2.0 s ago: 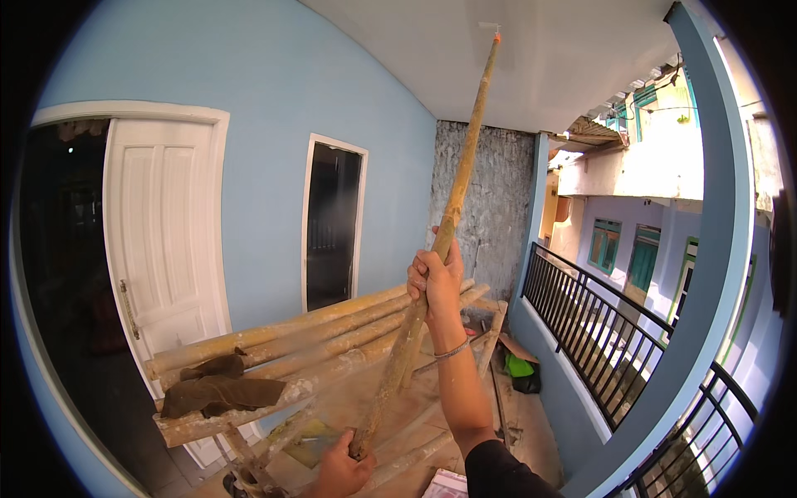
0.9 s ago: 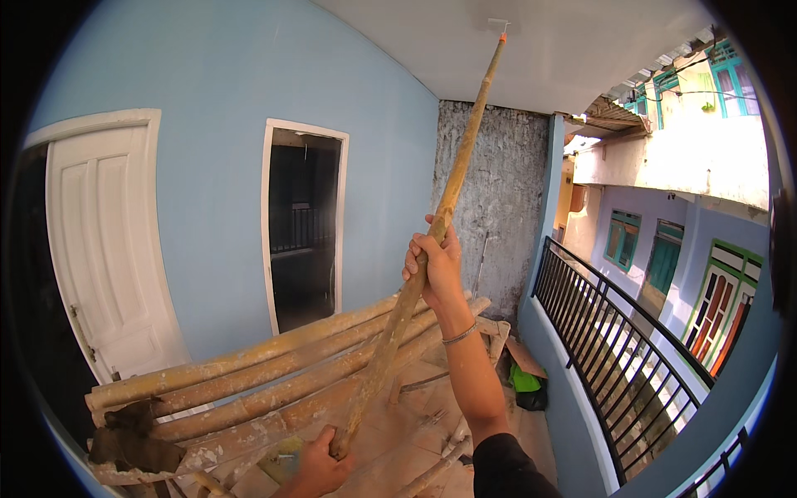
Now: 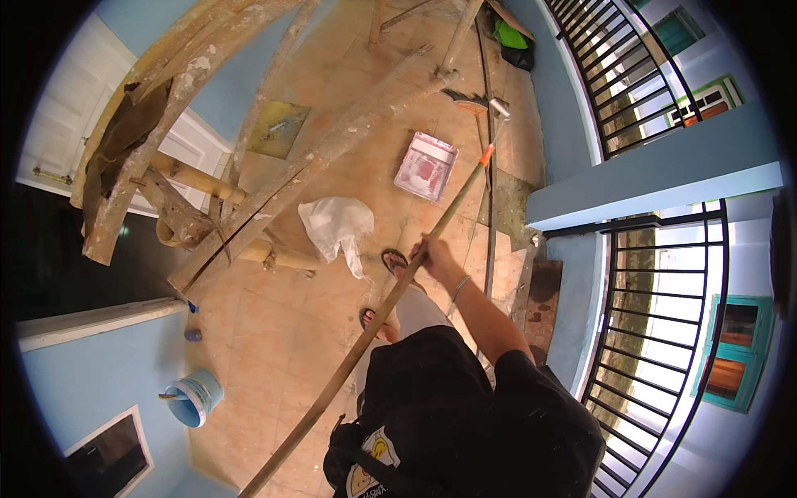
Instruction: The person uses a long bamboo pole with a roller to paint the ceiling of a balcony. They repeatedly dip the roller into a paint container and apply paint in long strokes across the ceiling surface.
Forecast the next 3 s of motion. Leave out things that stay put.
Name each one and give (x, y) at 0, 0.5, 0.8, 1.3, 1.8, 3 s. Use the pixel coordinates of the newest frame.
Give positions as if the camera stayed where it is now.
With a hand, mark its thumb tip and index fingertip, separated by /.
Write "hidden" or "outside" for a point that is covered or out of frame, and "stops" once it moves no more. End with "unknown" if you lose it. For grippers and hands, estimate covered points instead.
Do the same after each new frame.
long bamboo pole with paint roller: (391, 303) (369, 327) (374, 323) (365, 349) (358, 388) (356, 391)
right hand: (422, 232)/(418, 239) (375, 284)/(374, 289) (385, 271)/(386, 274) (378, 294)/(377, 298) (369, 334)/(370, 339) (364, 342)/(365, 345)

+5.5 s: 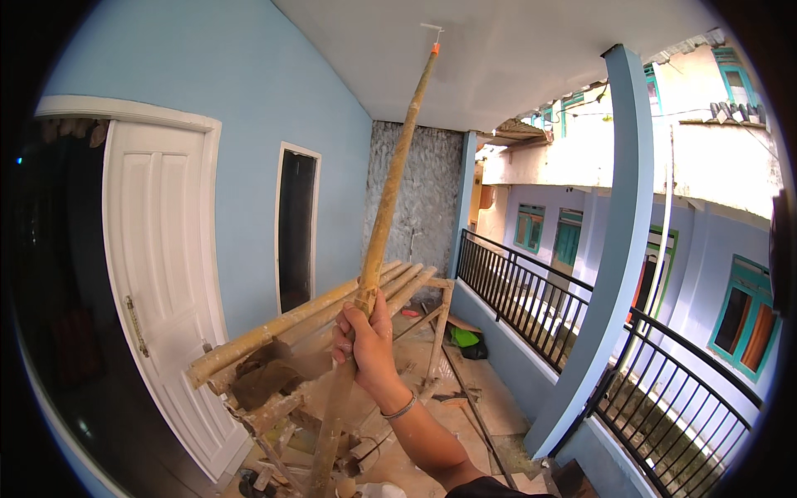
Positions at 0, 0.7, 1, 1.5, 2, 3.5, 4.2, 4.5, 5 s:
long bamboo pole with paint roller: (370, 274) (322, 212) (356, 200) (370, 213) (350, 228) (405, 229) (419, 203) (419, 185) (410, 205)
left hand: outside (276, 446)/(261, 439) (322, 392)/(299, 384) (332, 416)/(315, 406) (314, 464)/(299, 461) (374, 429)/(357, 421) (402, 326)/(391, 323) (403, 280)/(394, 277) (383, 348)/(372, 344)
right hand: (345, 306)/(353, 290) (314, 212)/(323, 205) (357, 184)/(364, 178) (356, 221)/(364, 213) (333, 237)/(343, 215) (392, 239)/(395, 221) (411, 190)/(413, 184) (409, 174)/(413, 174) (399, 205)/(405, 202)

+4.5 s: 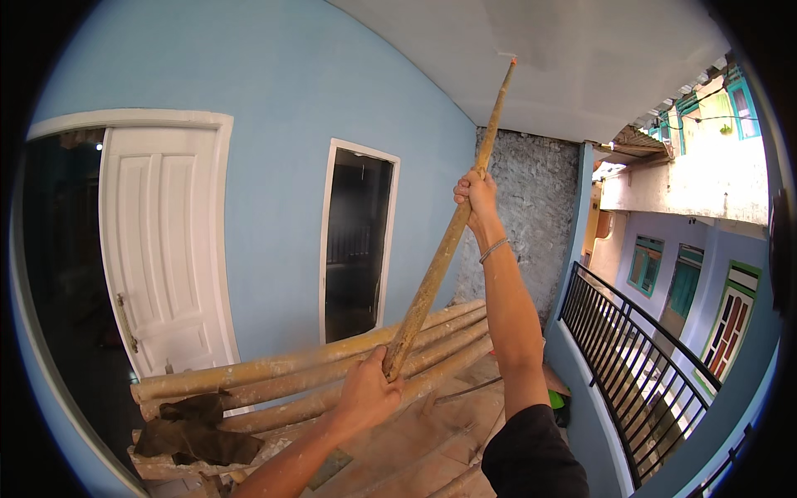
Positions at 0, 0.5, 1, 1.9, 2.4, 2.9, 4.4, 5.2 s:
long bamboo pole with paint roller: (471, 193) (422, 233) (482, 209) (449, 252) outside hidden hidden hidden
left hand: (399, 380)/(387, 370) (306, 485)/(293, 471) (407, 404)/(390, 398) outside/(310, 484) unknown
right hand: (465, 175)/(473, 173) (398, 232)/(418, 225) (473, 185)/(482, 182) (429, 254)/(439, 237) (503, 482)/(505, 484) outside outside outside

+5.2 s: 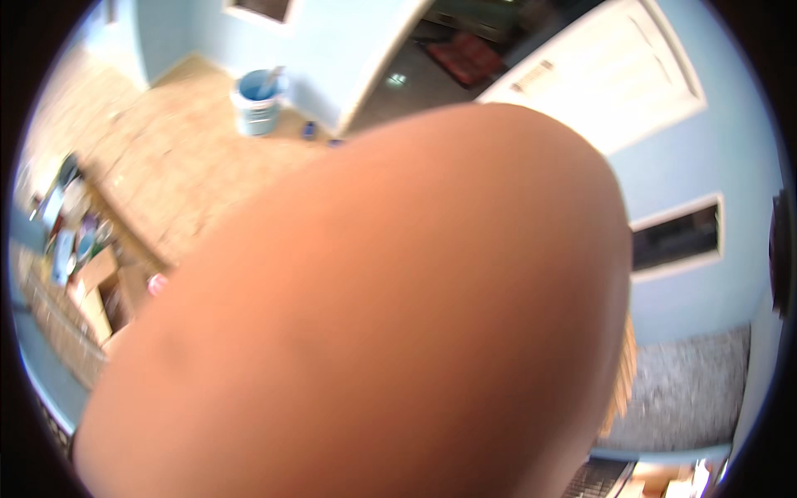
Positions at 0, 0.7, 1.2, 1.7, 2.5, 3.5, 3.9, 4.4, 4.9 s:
long bamboo pole with paint roller: (143, 253) (286, 326) (276, 289) (237, 271) (219, 293) (316, 384) (612, 344) (654, 226) (670, 158)
left hand: (492, 489)/(507, 486) (270, 252)/(286, 228) (173, 141)/(160, 138) (130, 117)/(111, 120) (112, 167)/(103, 170) (188, 237)/(179, 228) (340, 245)/(334, 237) (525, 181)/(527, 191) (667, 181)/(662, 192)
right hand: (353, 353)/(351, 354) (348, 347)/(346, 348) (327, 319)/(321, 320) (284, 297)/(277, 301) (278, 321)/(275, 322) (405, 417)/(395, 420) (466, 287)/(491, 291) (368, 174)/(354, 179) (473, 132)/(475, 140)

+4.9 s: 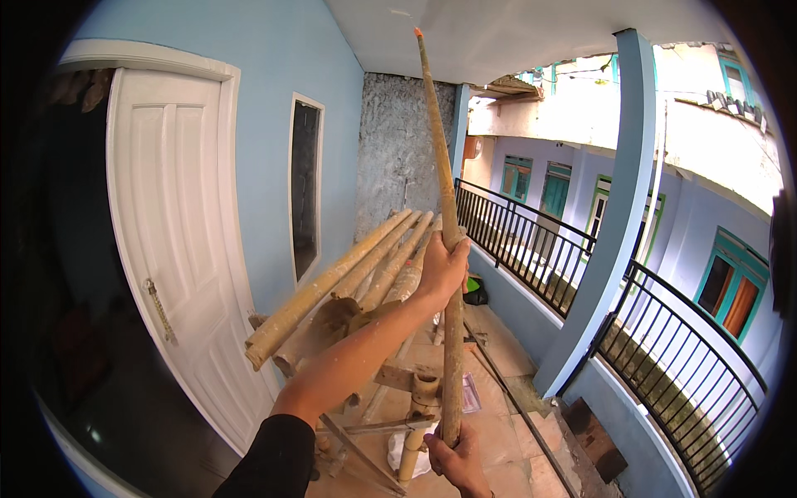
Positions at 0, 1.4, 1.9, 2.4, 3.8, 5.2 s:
long bamboo pole with paint roller: (450, 224) (400, 127) (426, 155) (422, 150) (475, 201) (353, 148)
left hand: (470, 239)/(461, 241) (420, 154)/(419, 138) (451, 165)/(451, 158) (450, 140)/(452, 138) (493, 215)/(495, 181) (375, 128)/(381, 130)
right hand: (427, 435)/(434, 431) (380, 214)/(386, 216) (382, 375)/(399, 373) (377, 361)/(392, 360) (397, 489)/(414, 484) (285, 326)/(298, 319)

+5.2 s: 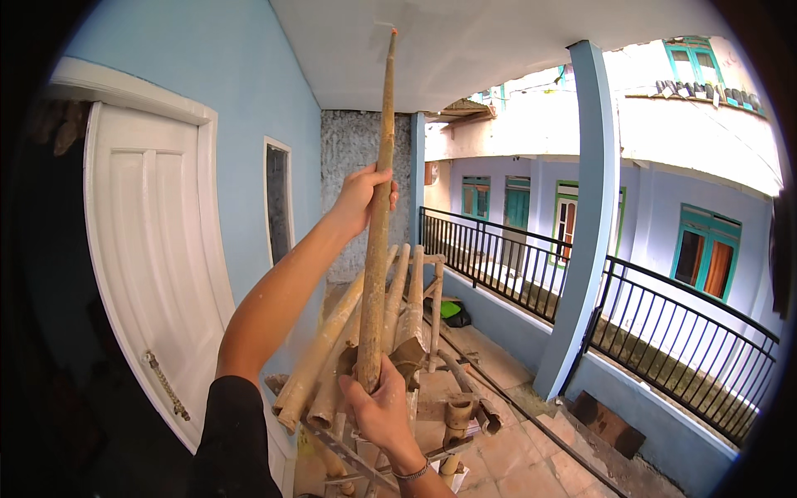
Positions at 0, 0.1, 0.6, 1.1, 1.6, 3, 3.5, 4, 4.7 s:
long bamboo pole with paint roller: (382, 193) (388, 189) (437, 231) (395, 196) (377, 157) (382, 159) (417, 181) (479, 224) (481, 223)
left hand: (392, 170)/(396, 172) (395, 171)/(398, 174) (455, 303)/(438, 241) (414, 253)/(403, 206) (388, 171)/(387, 157) (392, 174)/(391, 160) (430, 221)/(427, 196) (498, 352)/(489, 276) (484, 229)/(489, 227)
right hand: (342, 383)/(350, 372) (352, 375)/(360, 368) outside/(421, 494) (371, 371)/(375, 355) (362, 225)/(368, 225) (367, 225)/(374, 224) (415, 307)/(421, 306) outside/(469, 496) (456, 467)/(460, 465)

